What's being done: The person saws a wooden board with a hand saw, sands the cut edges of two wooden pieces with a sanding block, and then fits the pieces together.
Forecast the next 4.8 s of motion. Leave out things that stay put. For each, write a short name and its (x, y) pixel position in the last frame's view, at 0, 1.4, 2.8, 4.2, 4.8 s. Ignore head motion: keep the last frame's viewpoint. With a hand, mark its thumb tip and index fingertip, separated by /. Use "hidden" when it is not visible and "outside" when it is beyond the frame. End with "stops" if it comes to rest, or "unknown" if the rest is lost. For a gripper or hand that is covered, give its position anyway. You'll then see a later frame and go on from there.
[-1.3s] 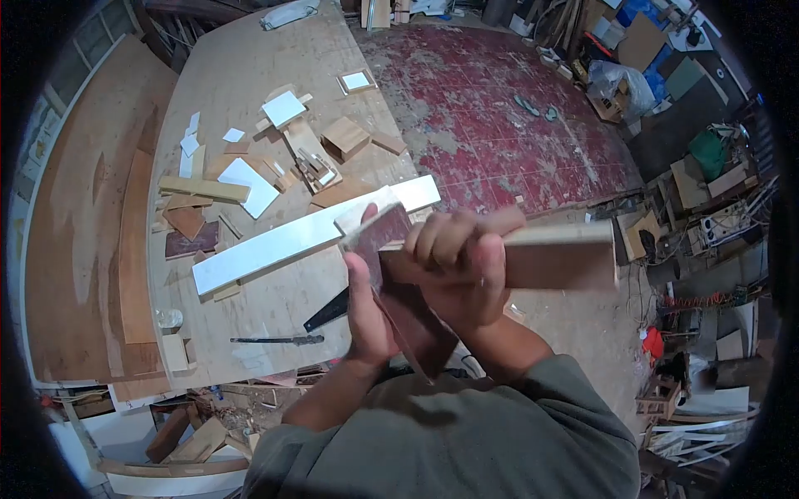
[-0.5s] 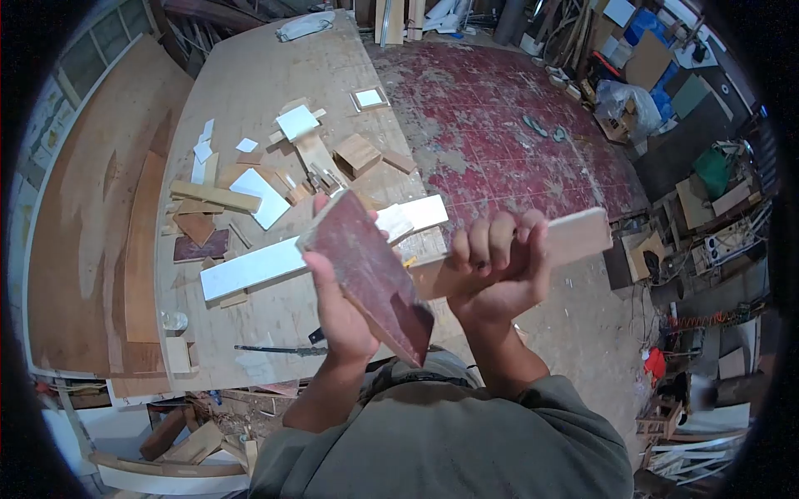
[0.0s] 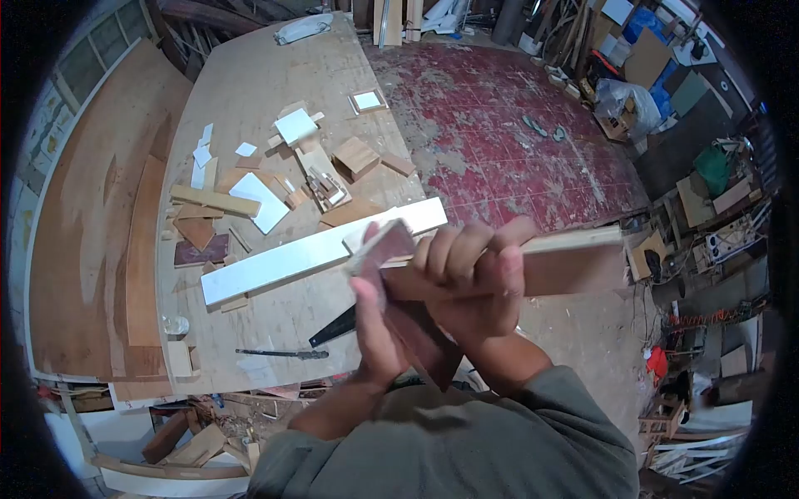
maroon sanding block: (402, 309) (345, 277) (349, 261) (338, 271) (342, 255)
narrow brown plywood strip: (506, 267) (376, 247) (387, 284) (373, 272) (377, 258)
left hand: (326, 282)/(357, 230) (313, 286)/(326, 198) (307, 268)/(335, 206) (299, 274)/(311, 211) (309, 272)/(325, 207)
right hand: (509, 255)/(481, 259) (381, 271)/(395, 255) (384, 307)/(394, 297) (374, 282)/(382, 264) (372, 270)/(381, 256)

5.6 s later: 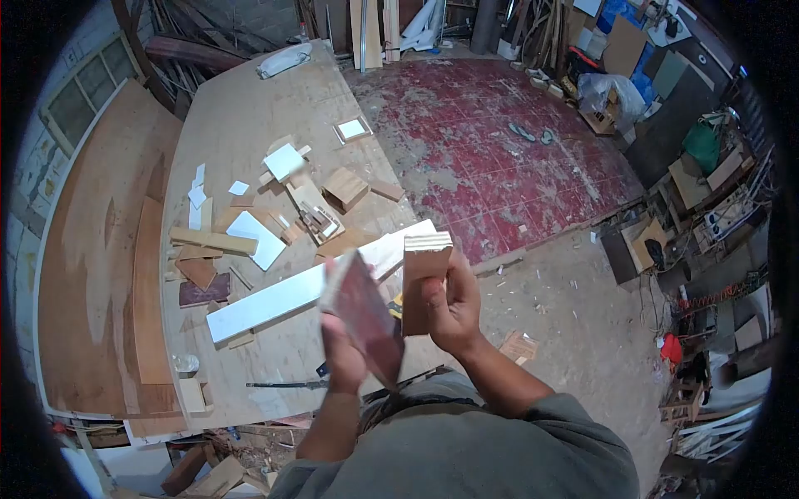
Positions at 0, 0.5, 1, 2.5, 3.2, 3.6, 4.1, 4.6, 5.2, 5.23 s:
maroon sanding block: (365, 317) (358, 308) (379, 329) (392, 309) (382, 298) (385, 299) (376, 297) (395, 305) stops
narrow brown plywood strip: (424, 277) (404, 339) (422, 355) (429, 355) (416, 348) (413, 365) (431, 327) (421, 364) (428, 350) (423, 358)
left hand: (319, 317)/(336, 260) (341, 329)/(347, 260) (381, 351)/(381, 282) (399, 321)/(403, 275) (376, 308)/(387, 267) (383, 310)/(388, 266) (372, 309)/(373, 259) (404, 317)/(393, 263) stops
right hand: (423, 281)/(423, 260) (392, 347)/(409, 341) (396, 357)/(408, 356) (404, 358)/(418, 354) (393, 352)/(411, 341) (395, 374)/(407, 355) (404, 329)/(417, 315) (394, 372)/(405, 353) (399, 353)/(412, 337) (398, 359)/(410, 342)

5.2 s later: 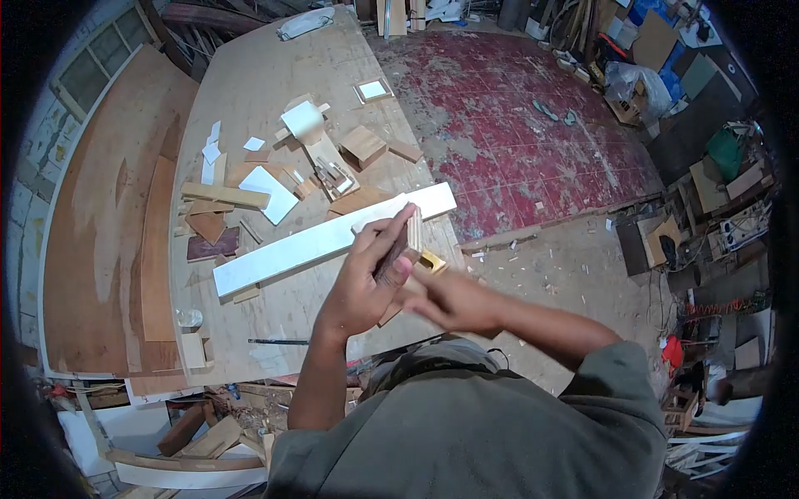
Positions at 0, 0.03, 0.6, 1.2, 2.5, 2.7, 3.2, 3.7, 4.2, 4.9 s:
maroon sanding block: (402, 246) (406, 246) (412, 226) (373, 226) (364, 268) (372, 260) (358, 292) (365, 304) (359, 283) (401, 253)
narrow brown plywood strip: (437, 304) (431, 314) (430, 303) (427, 255) (435, 292) (436, 296) (424, 315) (446, 236) (438, 276) (457, 275)
left hand: (414, 259)/(409, 208) (414, 258)/(410, 207) (419, 240)/(415, 194) (366, 212)/(370, 169) (350, 241)/(363, 202) (373, 254)/(373, 205) (288, 234)/(343, 204) (293, 242)/(356, 216) (339, 262)/(346, 205) (400, 252)/(407, 214)
right hand: (406, 305)/(420, 290) (404, 311)/(418, 296) (407, 309)/(419, 291) (411, 263)/(426, 250) (444, 313)/(442, 286) (444, 323)/(440, 301) (433, 323)/(419, 281) (458, 233)/(469, 230) (437, 289)/(456, 272) (438, 280)/(451, 273)

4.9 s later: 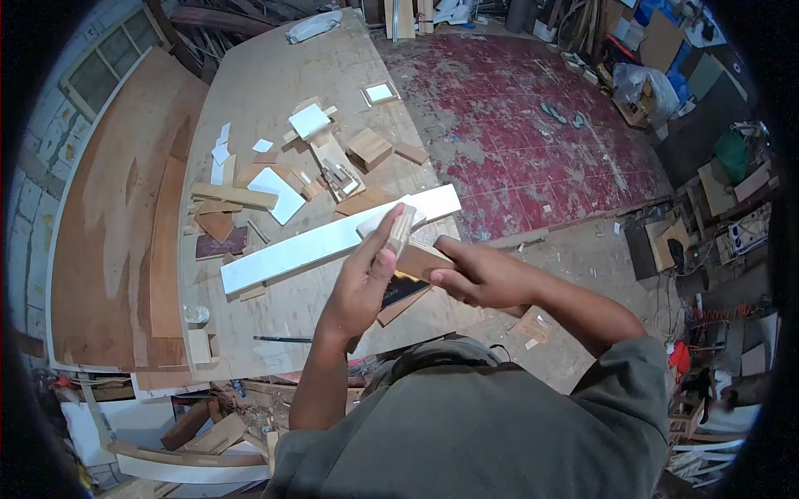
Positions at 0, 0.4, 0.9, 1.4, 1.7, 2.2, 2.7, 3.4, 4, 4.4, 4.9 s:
maroon sanding block: (393, 249) (394, 227) (382, 225) (384, 206) (392, 203) (407, 192) (409, 180) (399, 228) (339, 245) (341, 247) (318, 253)
narrow brown plywood strip: (449, 272) (433, 289) (436, 247) (432, 255) (442, 236) (436, 279) (441, 226) (501, 161) (415, 215) (416, 260) (410, 298)
left hand: (391, 248)/(400, 213) (397, 229)/(397, 193) (382, 221)/(383, 185) (379, 200)/(379, 164) (389, 198)/(386, 163) (412, 195)/(410, 164) (386, 182)/(385, 138) (348, 206)/(366, 171) (266, 228)/(293, 185) (274, 226)/(298, 182) (242, 229)/(275, 182)
right hand: (430, 277)/(444, 271) (413, 293)/(427, 278) (416, 251)/(433, 245) (411, 258)/(426, 249) (420, 247)/(432, 234) (413, 290)/(413, 273) (440, 201)/(435, 204) (542, 126)/(517, 122) (462, 223)/(482, 198) (445, 295)/(444, 268) (430, 323)/(406, 287)

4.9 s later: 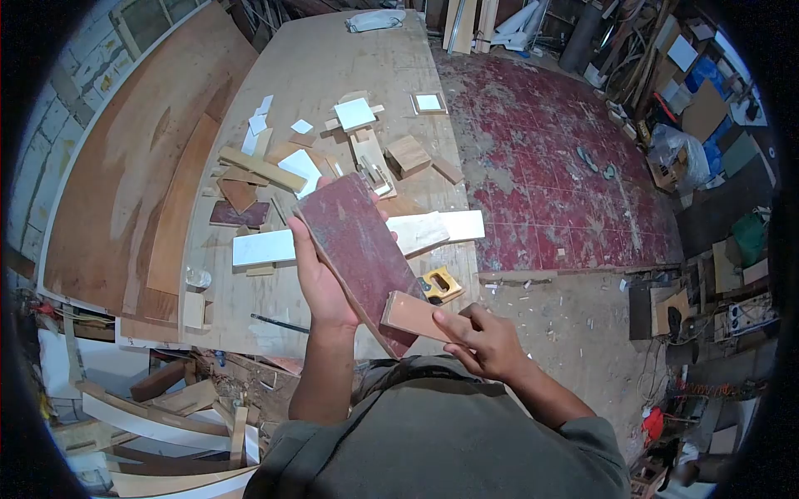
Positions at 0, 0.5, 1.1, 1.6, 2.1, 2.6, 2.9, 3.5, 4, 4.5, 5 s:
maroon sanding block: (361, 262) (335, 251) (329, 253) (299, 252) (378, 243) (383, 271) (372, 268) (384, 265) (406, 277) (378, 236) (408, 261)
narrow brown plywood strip: (434, 322) (429, 324) (451, 276) (462, 309) (426, 309) (445, 291) (429, 306) (440, 292) (465, 188) (413, 254) (466, 199)
left hand: (287, 219)/(331, 178) (249, 234)/(288, 180) (237, 233)/(283, 179) (205, 262)/(227, 195) (362, 231)/(365, 168) (370, 196)/(394, 189) (354, 200)/(381, 200) (360, 193)/(393, 208) (374, 204)/(406, 203) (321, 221)/(343, 178) (355, 243)/(374, 202)
right hand: (446, 349)/(435, 312) (442, 350)/(432, 314) (462, 304)/(459, 267) (495, 320)/(446, 324) (445, 338)/(434, 297) (464, 306)/(434, 288) (456, 318)/(419, 309) (471, 299)/(428, 293) (493, 217)/(473, 188) (426, 286)/(423, 262) (453, 234)/(466, 231)

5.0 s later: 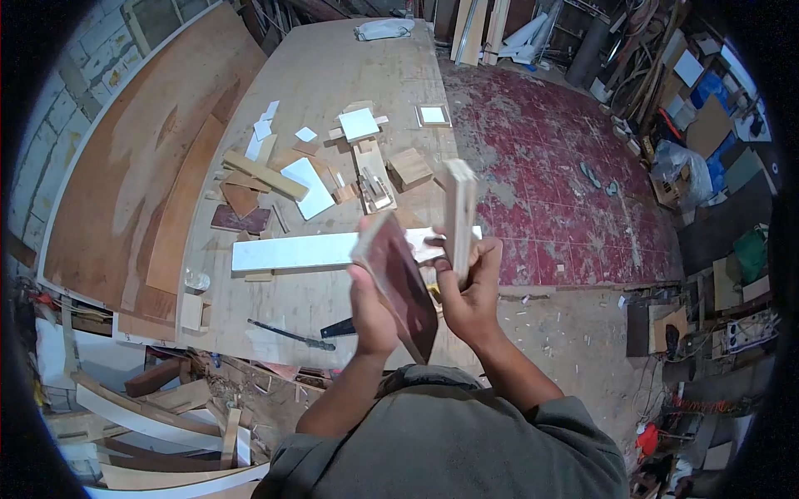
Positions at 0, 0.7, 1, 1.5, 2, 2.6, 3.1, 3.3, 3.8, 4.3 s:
maroon sanding block: (398, 286) (374, 299) (301, 311) (312, 317) (317, 301) stops
narrow brown plywood strip: (459, 225) (440, 241) (438, 285) (447, 310) (475, 326) (497, 333) (487, 283) (493, 279) (494, 276) (484, 278)
wide pale wooden board: (424, 245) (424, 245) (424, 245) (424, 245) (424, 245) (455, 238) (559, 207) (570, 204) (574, 242) (567, 258)
left hand: (348, 265)/(369, 222) (344, 280)/(357, 239) (255, 290)/(283, 275) (279, 308)/(292, 305) (327, 264)/(310, 257) (416, 265)/(401, 246) (449, 264)/(442, 251) (451, 268)/(443, 249) (459, 281)/(448, 260) (446, 292)/(434, 270)
right hand: (444, 259)/(458, 256) (433, 249)/(438, 235) (441, 282)/(440, 281) (449, 309)/(450, 308) (477, 325)/(478, 324) (498, 332)/(499, 332) (487, 286)/(489, 279) (491, 282)/(500, 273) (491, 285)/(503, 274) (479, 292)/(493, 282)

